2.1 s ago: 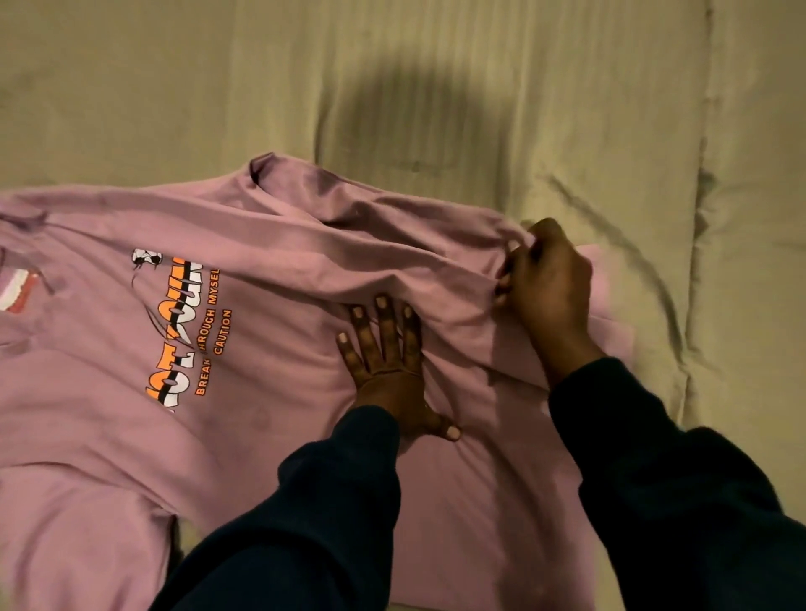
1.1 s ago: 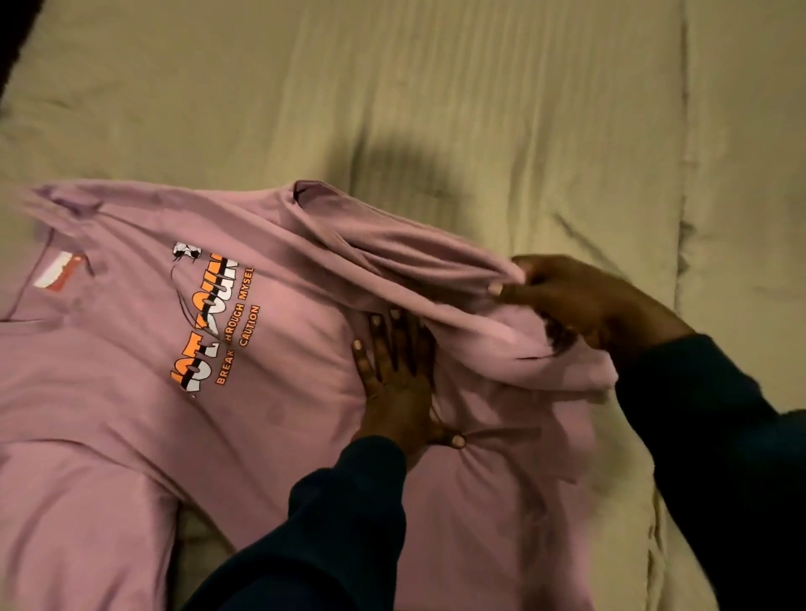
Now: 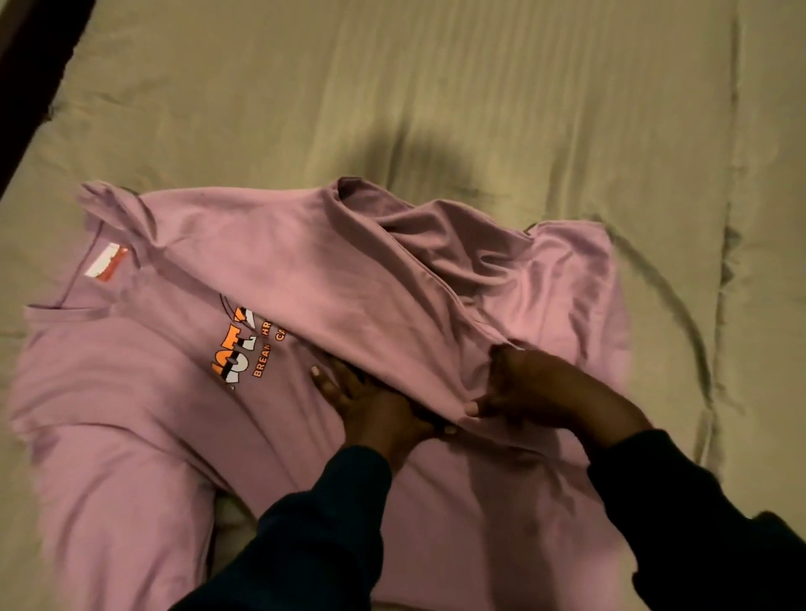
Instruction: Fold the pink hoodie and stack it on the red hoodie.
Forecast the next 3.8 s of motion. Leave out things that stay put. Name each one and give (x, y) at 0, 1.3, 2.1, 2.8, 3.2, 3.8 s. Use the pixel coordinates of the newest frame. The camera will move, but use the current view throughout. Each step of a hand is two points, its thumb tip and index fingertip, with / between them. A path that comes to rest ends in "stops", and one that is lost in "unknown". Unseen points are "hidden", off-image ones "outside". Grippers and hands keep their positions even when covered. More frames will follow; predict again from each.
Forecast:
pink long-sleeved hoodie: (346, 384) (346, 350) (367, 329) (382, 326) (379, 325) (364, 362)
left hand: (459, 429)/(393, 343) (461, 349)/(360, 319) (358, 149)/(360, 141) (469, 254)/(445, 209) (466, 254)/(447, 208) (462, 524)/(453, 480)
right hand: (464, 412)/(486, 372) (533, 265)/(526, 245) (644, 220)/(645, 229) (606, 275)/(585, 276) (612, 305)/(638, 279) (553, 531)/(581, 511)

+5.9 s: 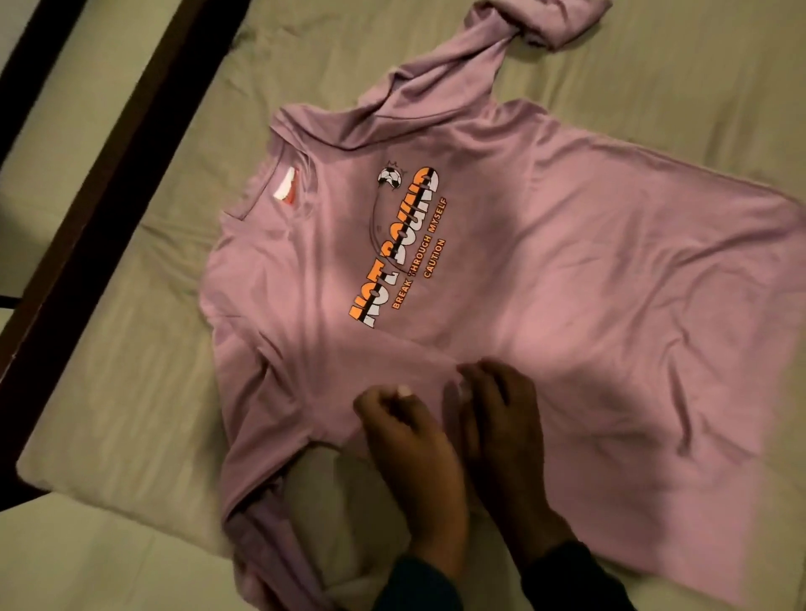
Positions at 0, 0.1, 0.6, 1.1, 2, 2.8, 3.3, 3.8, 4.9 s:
pink long-sleeved hoodie: (510, 302) (511, 298) (496, 304) (500, 278) (484, 278) (509, 277) (528, 304) (531, 306) (486, 308)
left hand: (393, 387)/(391, 383) (454, 346)/(446, 316) (482, 333)/(462, 287) (617, 226)/(608, 174) (605, 228)/(600, 177) (602, 227)/(598, 181) (655, 445)/(672, 395) (606, 501)/(601, 444) (258, 288)/(224, 289)
right hand: (464, 397)/(464, 371) (467, 358)/(478, 325) (684, 419)/(715, 396) (694, 310)/(745, 280) outside (703, 256)/(742, 238) (693, 453)/(729, 421) (651, 507)/(689, 466) (412, 406)/(434, 378)

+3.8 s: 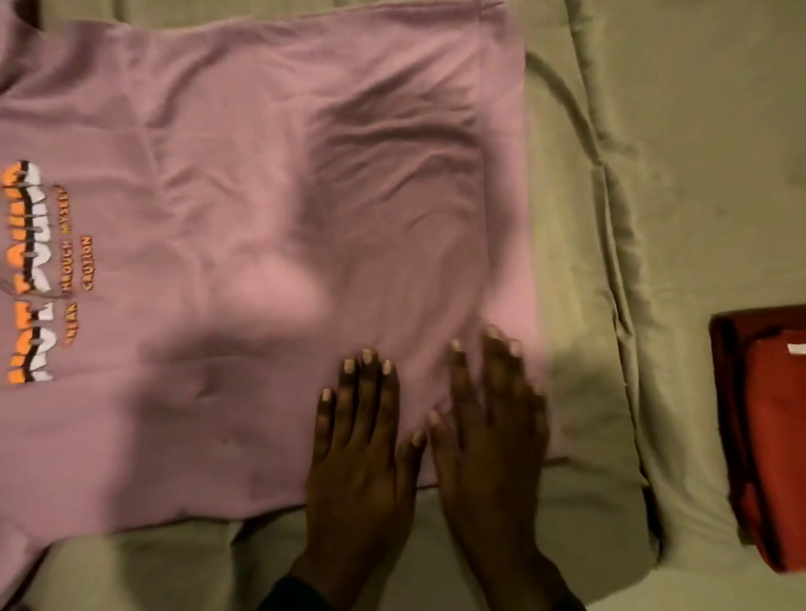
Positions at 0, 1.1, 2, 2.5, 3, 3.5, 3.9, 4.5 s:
pink long-sleeved hoodie: (183, 271) (145, 299) (180, 268) (162, 277) (141, 287) (92, 309) (119, 285) (78, 210)
left hand: (408, 426)/(383, 369) outside outside unknown
right hand: (442, 409)/(463, 344) (101, 464)/(138, 411) (40, 285)/(21, 225) unknown

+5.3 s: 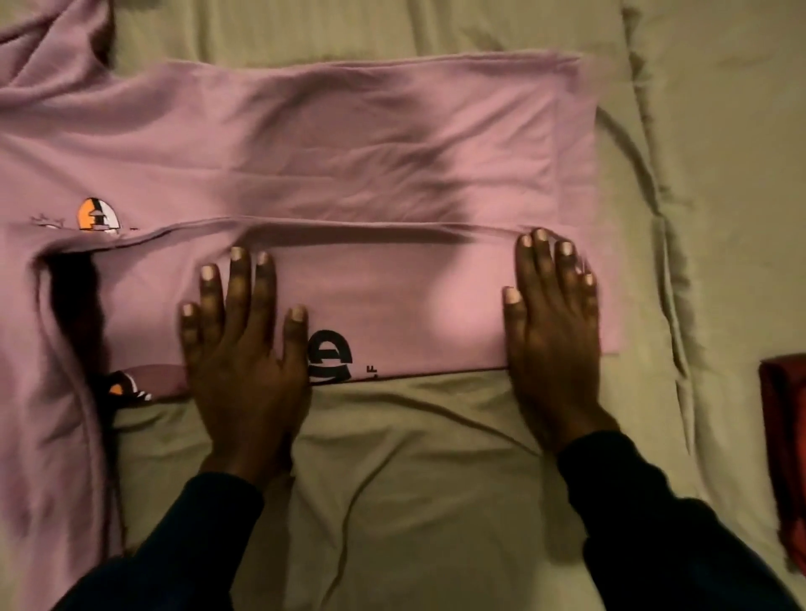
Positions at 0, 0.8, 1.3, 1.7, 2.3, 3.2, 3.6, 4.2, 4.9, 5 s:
pink long-sleeved hoodie: (252, 227) (259, 219) (234, 237) (175, 257) (10, 256) (110, 250) (114, 242) (196, 235) (225, 229) (225, 228)
left hand: (292, 314)/(255, 259) (289, 314)/(255, 261) (271, 363)/(257, 312) outside outside outside outside (37, 321)/outside (221, 313)/(189, 262) (221, 313)/(189, 261)
right hand: (519, 293)/(533, 244) (560, 285)/(600, 246) (408, 318)/(428, 285) (53, 471)/(107, 467) outside (35, 379)/(69, 314) (18, 362)/(47, 298) (201, 330)/(228, 270) (524, 310)/(543, 263) (518, 304)/(538, 255)

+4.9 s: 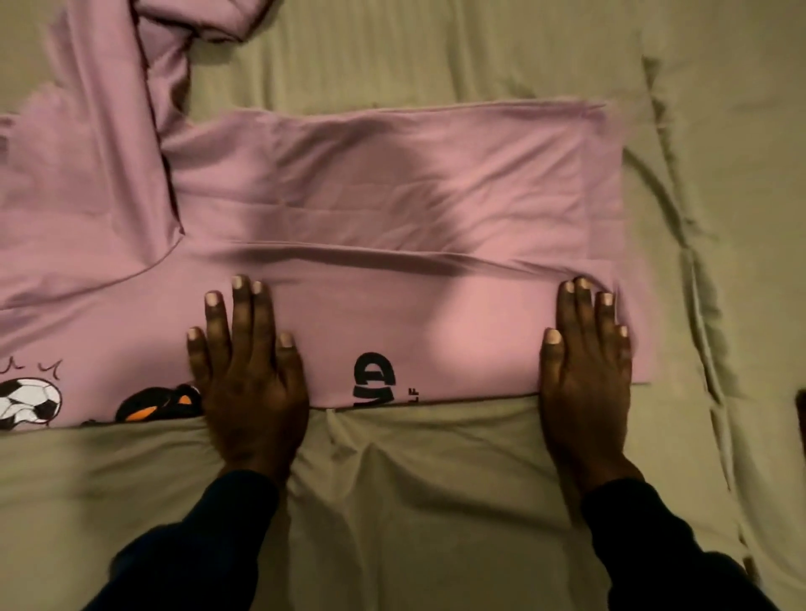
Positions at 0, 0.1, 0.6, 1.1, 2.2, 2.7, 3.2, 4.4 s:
pink long-sleeved hoodie: (283, 258) (284, 257) (281, 266) (250, 254) (227, 243) (208, 258) (265, 271) (271, 266)
left hand: (274, 336)/(247, 288) (274, 336)/(247, 287) (281, 336)/(253, 285) (197, 345)/(64, 231) (205, 353)/(156, 274) (191, 337)/(107, 280) (126, 332)/(141, 325) (72, 317)/(159, 263)
right hand: (561, 336)/(577, 291) (555, 330)/(574, 284) (548, 294)/(575, 248) (126, 134)/(144, 136) (279, 171)/(213, 209) (116, 221)/(90, 215) (431, 362)/(371, 338) (580, 328)/(543, 320)

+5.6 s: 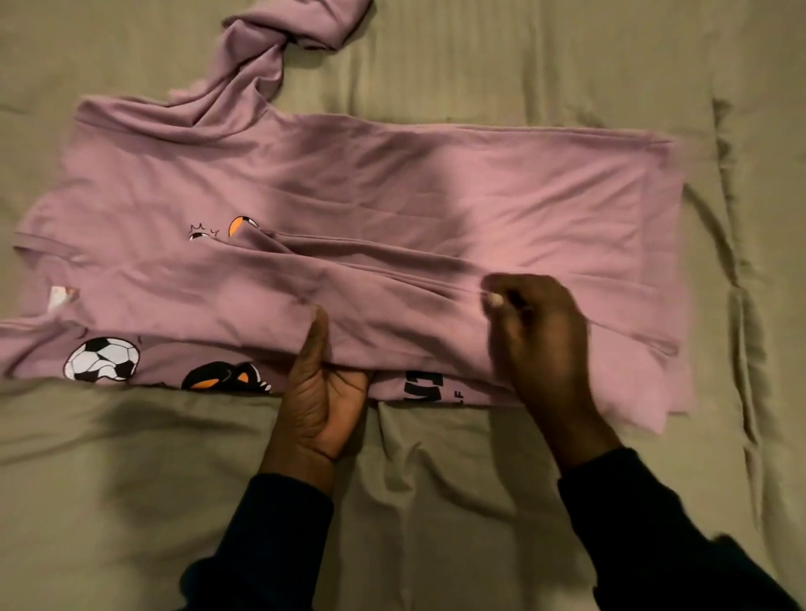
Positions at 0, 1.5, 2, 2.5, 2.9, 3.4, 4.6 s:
pink long-sleeved hoodie: (353, 258) (339, 266) (341, 264) (337, 265) (331, 255) (351, 264) (365, 267)
right hand: (500, 295)/(492, 286) (310, 205)/(330, 225) (298, 288)/(309, 234) (410, 292)/(431, 249) (595, 347)/(593, 326) (646, 304)/(634, 323) (542, 146)/(546, 130)

